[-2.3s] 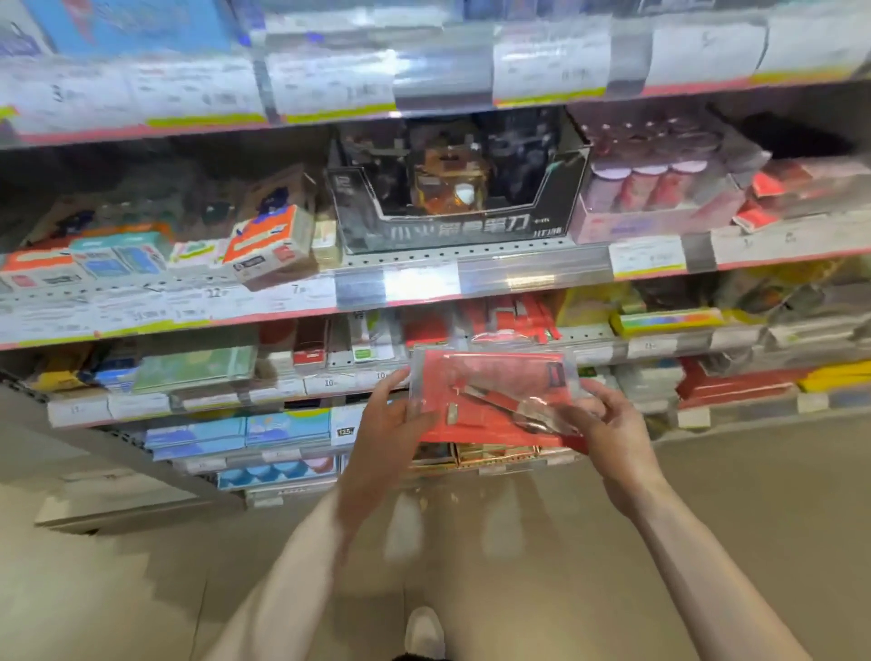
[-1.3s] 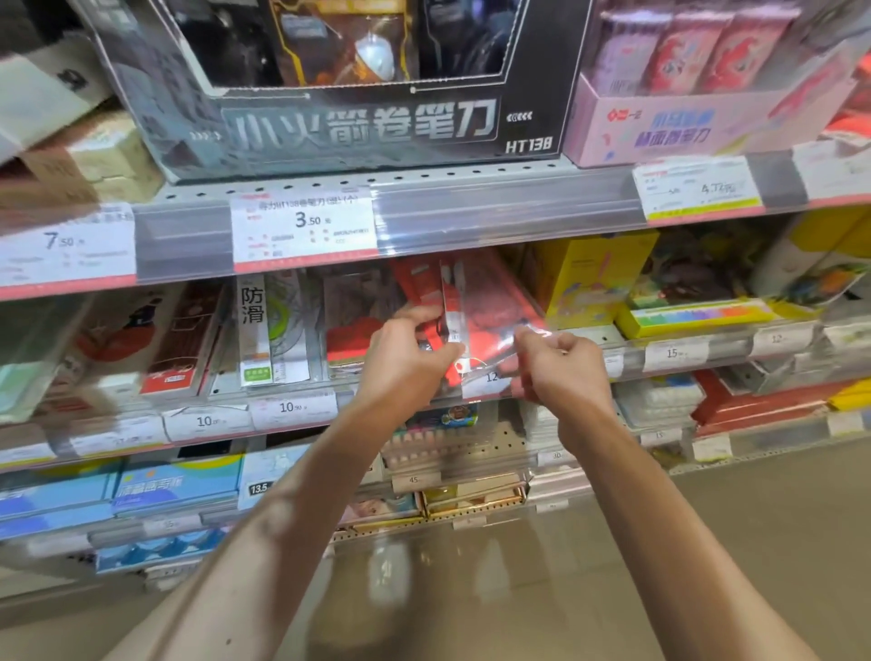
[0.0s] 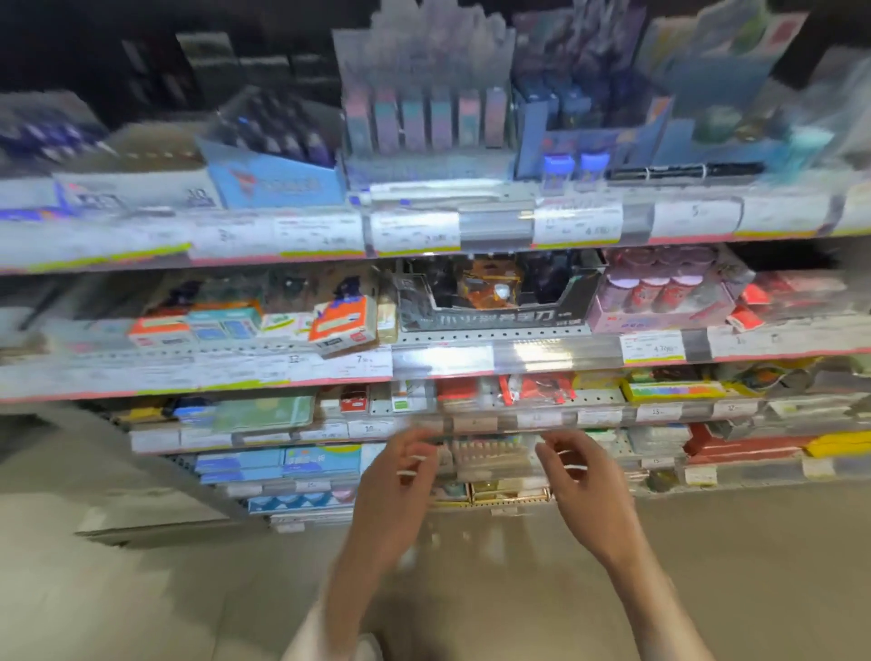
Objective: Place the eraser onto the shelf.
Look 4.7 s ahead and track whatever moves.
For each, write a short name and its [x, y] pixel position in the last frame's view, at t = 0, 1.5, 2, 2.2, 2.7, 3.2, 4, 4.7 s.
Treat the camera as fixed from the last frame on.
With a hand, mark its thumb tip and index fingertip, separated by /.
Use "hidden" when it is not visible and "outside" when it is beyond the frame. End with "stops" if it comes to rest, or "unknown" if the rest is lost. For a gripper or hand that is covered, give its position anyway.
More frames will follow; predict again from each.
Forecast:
orange and white box: [344, 313] [279, 309] [145, 312] [144, 315] [162, 314] [151, 310] [138, 306] [138, 306]
gray box with pen picture: hidden outside outside outside outside outside outside [70, 310]
left hand: [431, 457]/[437, 435] [234, 321]/[240, 301] [97, 320]/[101, 306] [93, 309]/[107, 304] [131, 324]/[132, 302] [112, 317]/[121, 298] outside [17, 320]/[19, 331]
right hand: [542, 449]/[541, 442] [290, 319]/[292, 308] [141, 311]/[162, 309] [128, 308]/[171, 305] [155, 323]/[174, 299] [152, 319]/[180, 297] outside/[36, 310] [67, 311]/[106, 302]

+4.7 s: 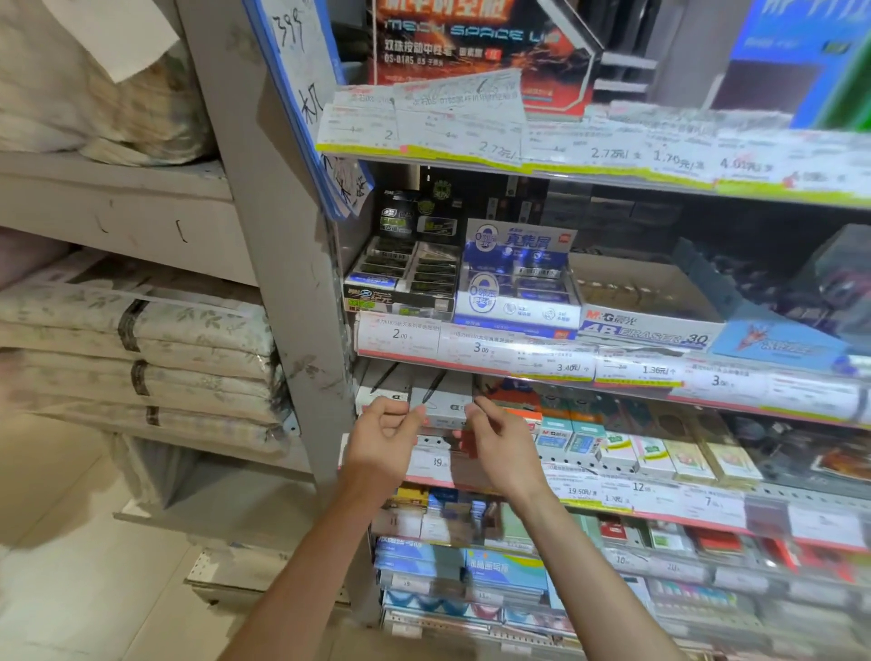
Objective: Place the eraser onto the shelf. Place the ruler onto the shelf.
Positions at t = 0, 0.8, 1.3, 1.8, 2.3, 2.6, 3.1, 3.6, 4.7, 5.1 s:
left hand: [422, 404]/[414, 413] [428, 425]/[426, 398] [434, 420]/[427, 395] [437, 413]/[430, 389] [433, 446]/[431, 411] [485, 502]/[485, 472] [821, 616]/[785, 574] outside outside outside
right hand: [472, 405]/[477, 395] [461, 425]/[473, 393] [473, 427]/[488, 390] [475, 416]/[490, 390] [516, 467]/[530, 442] [605, 527]/[618, 501] outside outside outside outside

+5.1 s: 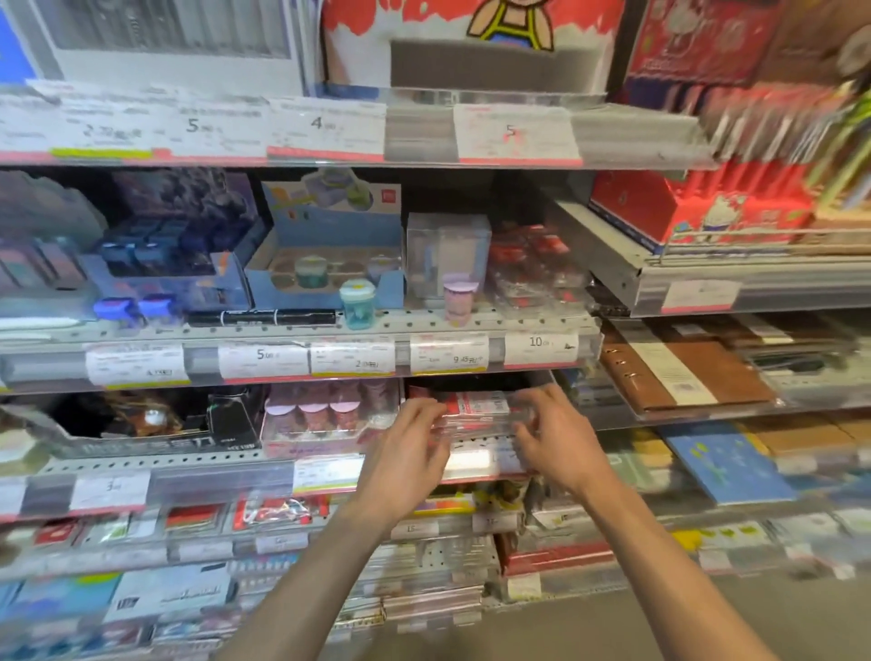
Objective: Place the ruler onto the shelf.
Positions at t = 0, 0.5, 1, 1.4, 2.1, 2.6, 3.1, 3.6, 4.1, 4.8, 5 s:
clear ruler case with red barcode label: [475, 410] [476, 412] [483, 423] [482, 418] [565, 289] [538, 244] [534, 234] [542, 228] [554, 244] stops
left hand: [447, 434]/[447, 403] [445, 434]/[445, 395] [444, 448]/[449, 415] [429, 444]/[437, 405] [463, 298]/[465, 249] [426, 265]/[443, 229] [418, 272]/[435, 234] [410, 277]/[415, 239] [396, 426]/[397, 410] [446, 446]/[440, 409] [447, 452]/[439, 411]
right hand: [515, 423]/[514, 396] [511, 429]/[506, 401] [516, 440]/[513, 403] [519, 445]/[520, 395] [595, 351]/[628, 336] [541, 254]/[574, 224] [545, 266]/[546, 240] [535, 271]/[539, 241] [528, 429]/[520, 419] [502, 433]/[502, 404] [499, 445]/[497, 410]

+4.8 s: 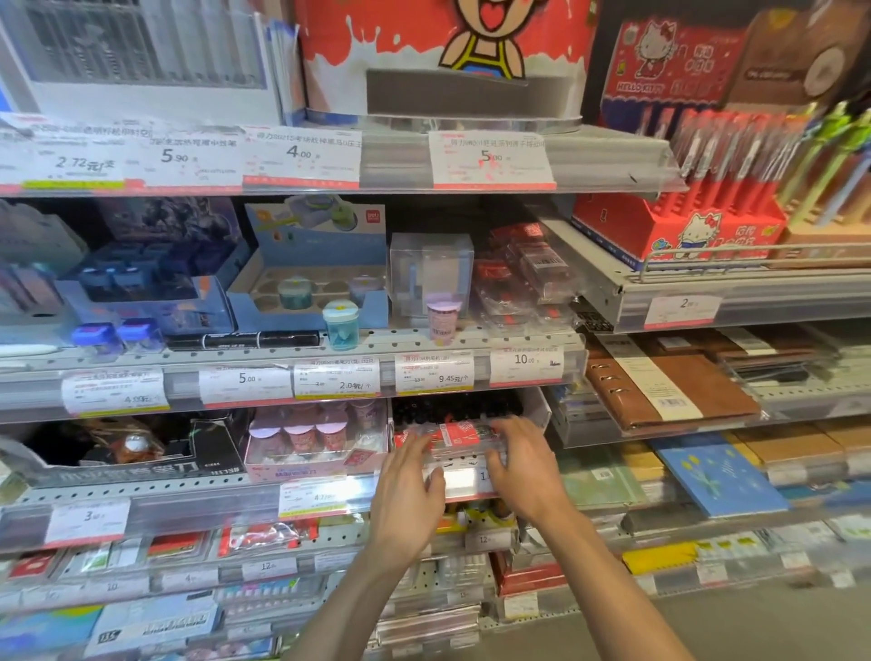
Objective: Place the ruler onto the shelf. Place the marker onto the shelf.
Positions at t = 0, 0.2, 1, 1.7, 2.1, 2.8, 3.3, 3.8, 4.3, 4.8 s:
clear ruler case with red label: [456, 438] [454, 438] [484, 458] [490, 363] [558, 290] [515, 263] stops
left hand: [435, 466]/[428, 428] [436, 471]/[428, 430] [441, 473]/[444, 440] [440, 366]/[445, 324] [394, 288]/[395, 259] [389, 288]/[404, 249] [390, 288]/[403, 247] [365, 283]/[362, 247] [308, 394]/[308, 370] [166, 368]/[170, 347]
right hand: [491, 450]/[492, 421] [489, 463]/[487, 427] [503, 478]/[510, 440] [529, 409]/[530, 367] [569, 330]/[590, 308] [499, 292]/[520, 277] [500, 291]/[523, 283] [505, 309]/[517, 282] [463, 412]/[465, 390] [353, 377]/[356, 360]

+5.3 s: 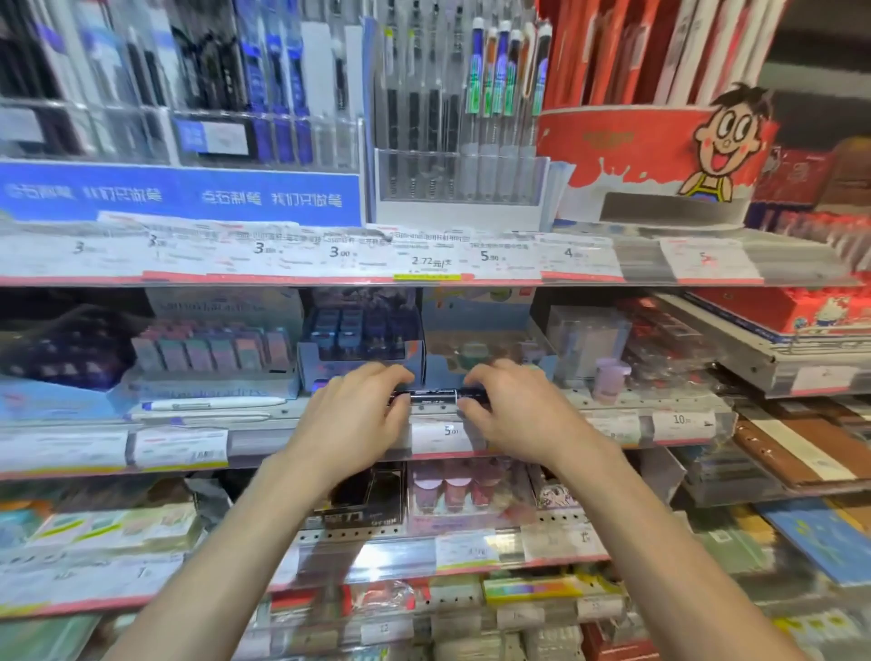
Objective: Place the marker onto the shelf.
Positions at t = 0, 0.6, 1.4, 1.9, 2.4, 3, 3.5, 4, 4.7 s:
black marker: [435, 397] [443, 399] [443, 383] [492, 430] [622, 531] [653, 513] [599, 473] hidden hidden
left hand: [407, 392]/[414, 370] [423, 405]/[417, 388] [421, 390]/[417, 374] [463, 441]/[461, 426] [588, 531]/[589, 515] [575, 503]/[570, 480] [561, 494]/[557, 462] [558, 499]/[560, 467] [530, 528]/[535, 500]
right hand: [461, 396]/[465, 385] [460, 405]/[468, 387] [460, 380]/[472, 369] [519, 434]/[517, 413] [667, 545]/[658, 524] [674, 530]/[674, 529] [601, 476]/[608, 469] [602, 481]/[597, 467] [613, 540]/[603, 519]

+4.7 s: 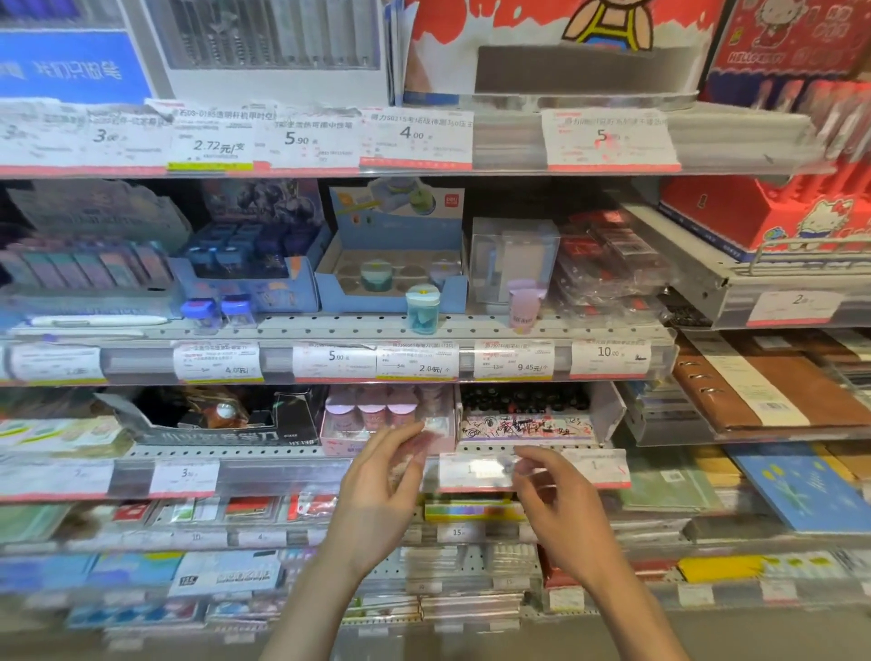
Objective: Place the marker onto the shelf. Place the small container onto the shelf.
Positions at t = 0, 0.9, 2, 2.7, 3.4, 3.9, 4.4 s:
small teal cup-shaped container: [423, 309] [416, 309] [409, 273] [401, 276] stops
small pink cup-shaped container: [525, 304] [525, 304] [525, 304] [525, 304] [521, 296] [381, 399] [447, 422]
left hand: [419, 457]/[429, 430] [278, 346]/[290, 313] [314, 331]/[313, 325] [314, 332]/[314, 326] [323, 339]/[312, 330] stops
right hand: [518, 474]/[513, 453] [396, 316]/[402, 294] [413, 278]/[405, 259] [429, 281]/[429, 268] [514, 292]/[518, 271] [369, 412]/[368, 381] [433, 435]/[434, 417]

